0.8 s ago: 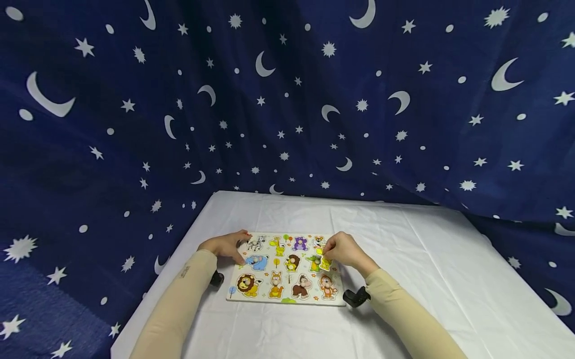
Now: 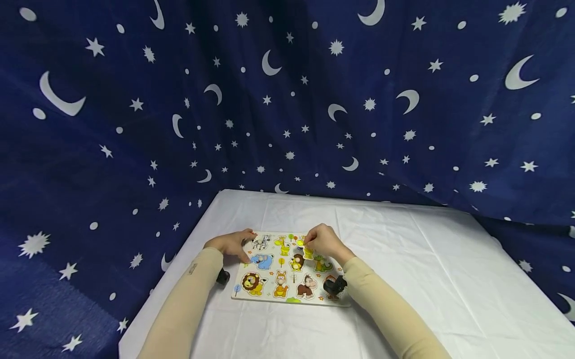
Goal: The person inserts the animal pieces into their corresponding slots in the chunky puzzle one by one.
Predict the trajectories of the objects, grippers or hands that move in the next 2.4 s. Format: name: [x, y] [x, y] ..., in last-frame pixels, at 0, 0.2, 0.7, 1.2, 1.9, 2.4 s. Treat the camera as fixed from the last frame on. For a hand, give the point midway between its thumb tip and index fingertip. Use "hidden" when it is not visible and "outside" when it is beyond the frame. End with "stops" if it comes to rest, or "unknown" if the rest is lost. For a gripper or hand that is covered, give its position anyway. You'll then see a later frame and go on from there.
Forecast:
yellow giraffe puzzle piece: [305, 249] [301, 248] [289, 245] [283, 246] stops
right hand: [312, 248] [307, 247] [295, 245] [290, 245] stops

